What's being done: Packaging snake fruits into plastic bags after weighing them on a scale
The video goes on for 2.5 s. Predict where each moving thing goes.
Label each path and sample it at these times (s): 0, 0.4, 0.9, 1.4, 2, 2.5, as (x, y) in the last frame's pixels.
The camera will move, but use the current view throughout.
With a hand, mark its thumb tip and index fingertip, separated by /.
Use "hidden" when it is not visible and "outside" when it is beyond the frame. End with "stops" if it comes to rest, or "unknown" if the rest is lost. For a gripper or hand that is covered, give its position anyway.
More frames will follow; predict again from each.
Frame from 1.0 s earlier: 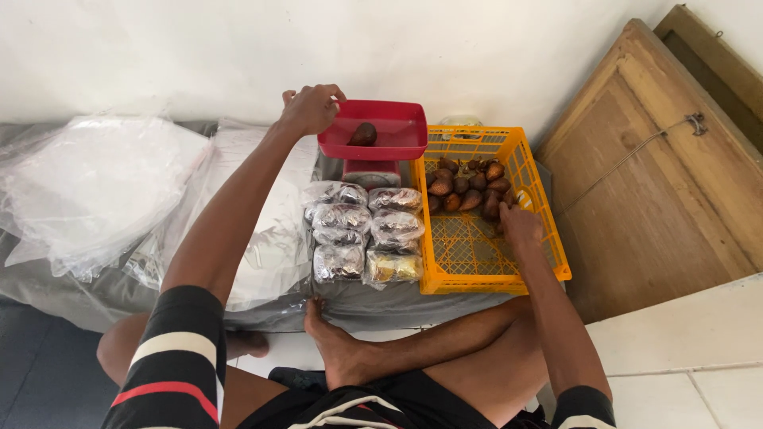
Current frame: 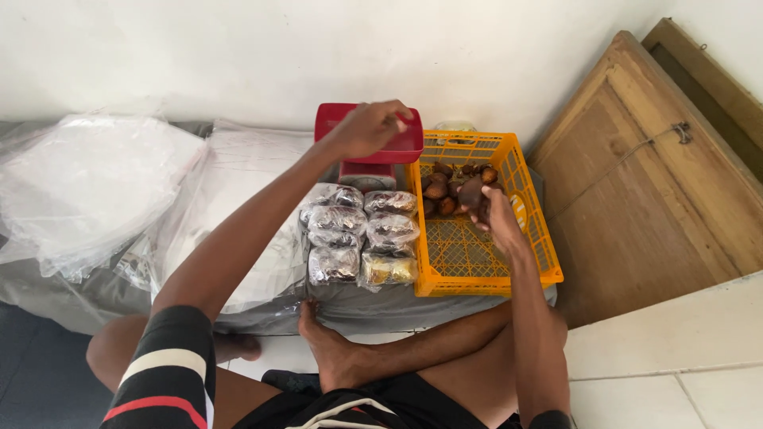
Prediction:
brown snake fruit: (472, 194) (442, 164) (416, 147) (379, 118) (393, 135) (389, 139)
left hand: (401, 127)/(410, 121) (437, 183)/(439, 145) (417, 164)/(428, 140) (385, 129)/(386, 104) (394, 146)/(391, 127) (393, 146)/(386, 129)
right hand: (482, 185)/(467, 195) (450, 169)/(439, 160) (432, 169)/(436, 154) (464, 188)/(464, 184) (473, 215)/(478, 213) (469, 216)/(473, 215)

